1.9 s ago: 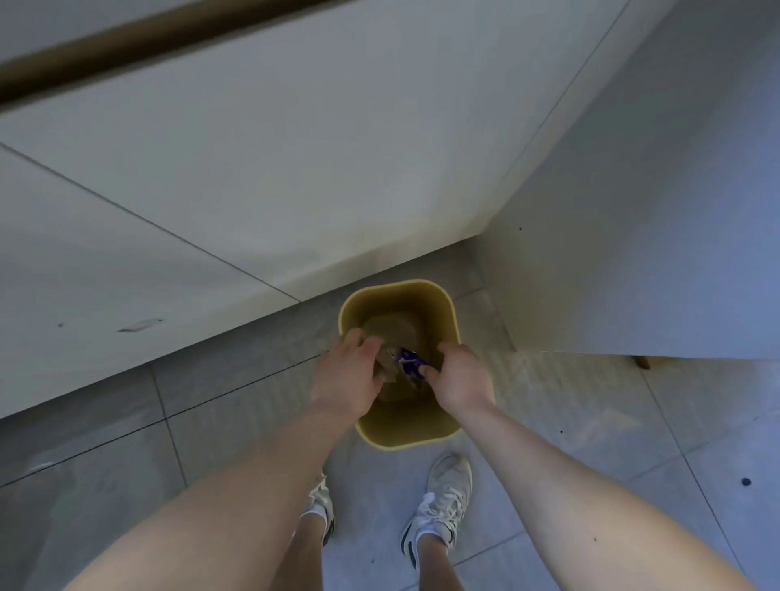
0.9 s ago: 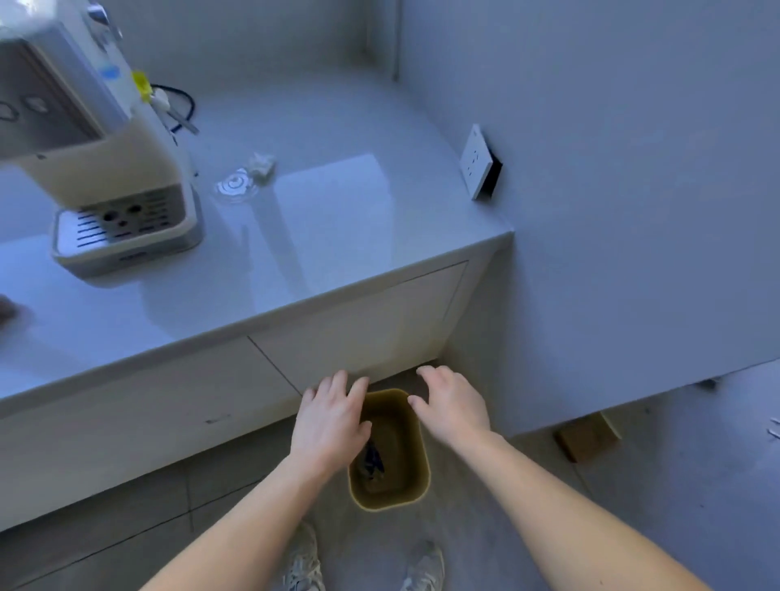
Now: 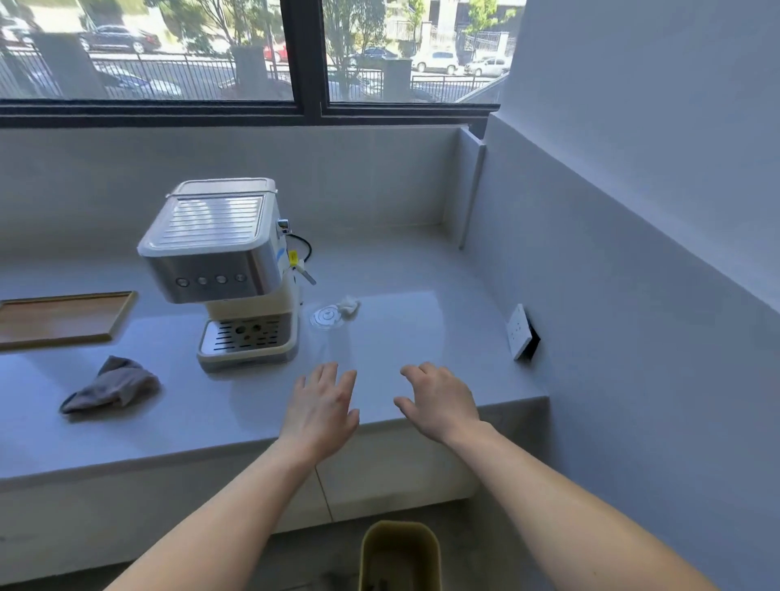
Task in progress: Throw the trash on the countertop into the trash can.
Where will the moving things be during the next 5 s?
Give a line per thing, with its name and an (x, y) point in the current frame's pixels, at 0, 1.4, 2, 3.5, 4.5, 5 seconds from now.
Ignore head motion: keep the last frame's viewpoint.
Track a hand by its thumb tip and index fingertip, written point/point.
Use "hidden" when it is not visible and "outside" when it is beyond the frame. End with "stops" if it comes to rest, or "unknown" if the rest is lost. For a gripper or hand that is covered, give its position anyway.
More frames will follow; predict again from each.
clear plastic cup lid: (325, 317) hidden hidden (389, 524) (389, 590) hidden
crumpled white tissue: (349, 306) (357, 329) (381, 334) (436, 523) outside outside
left hand: (355, 410)/(348, 380) (349, 329)/(336, 314) (347, 336)/(337, 314) (389, 550)/(383, 498) outside/(387, 566) outside/(392, 549)
right hand: (398, 393)/(407, 374) (364, 315)/(365, 316) (380, 314)/(382, 318) (440, 518)/(434, 509) outside outside/(423, 588)

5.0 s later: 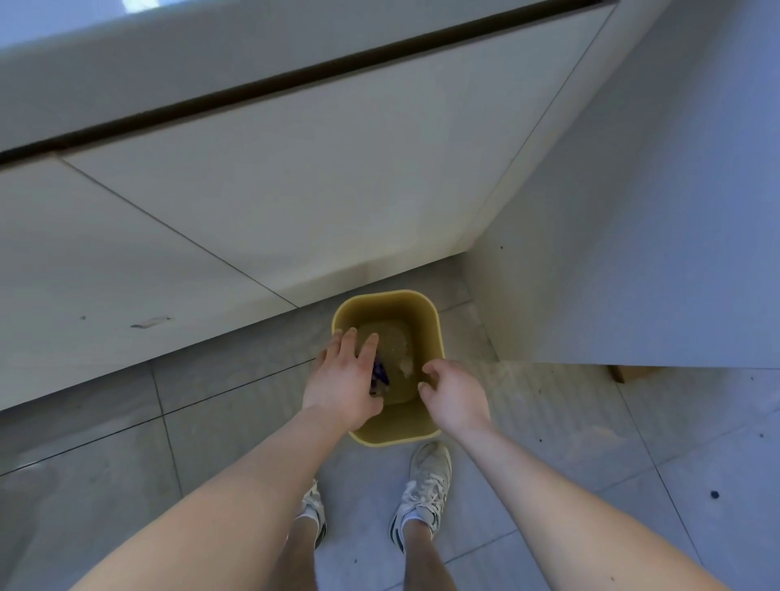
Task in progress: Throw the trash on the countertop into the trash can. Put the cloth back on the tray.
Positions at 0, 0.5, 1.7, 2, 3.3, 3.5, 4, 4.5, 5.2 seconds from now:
left hand: (383, 395)/(372, 330) (378, 377)/(362, 317) unknown
right hand: (422, 378)/(423, 364) (412, 360)/(415, 338) (29, 301)/(67, 39) unknown

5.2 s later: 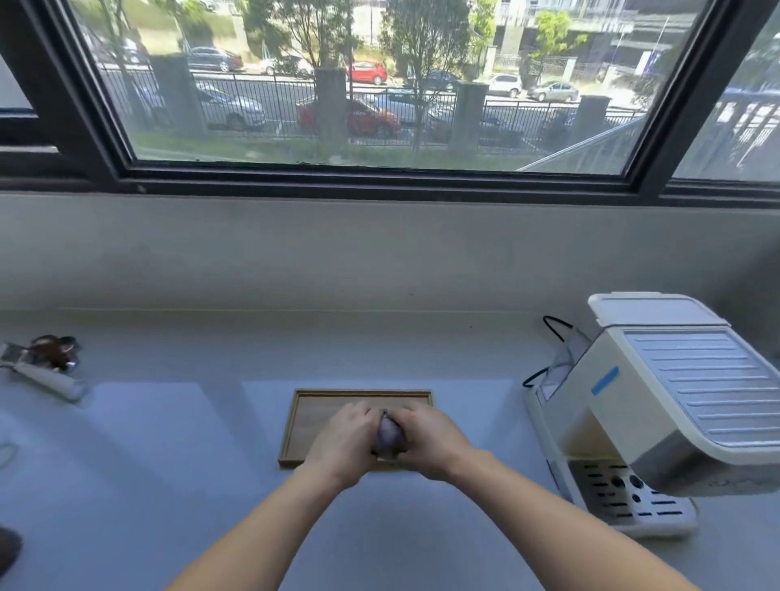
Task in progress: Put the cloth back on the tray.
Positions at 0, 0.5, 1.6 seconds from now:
gray cloth: (389, 435) (366, 415) (364, 422)
left hand: (372, 444)/(382, 414) (355, 422)/(362, 390) (354, 435)/(353, 405)
right hand: (396, 449)/(393, 428) (371, 426)/(367, 403) (372, 433)/(363, 405)

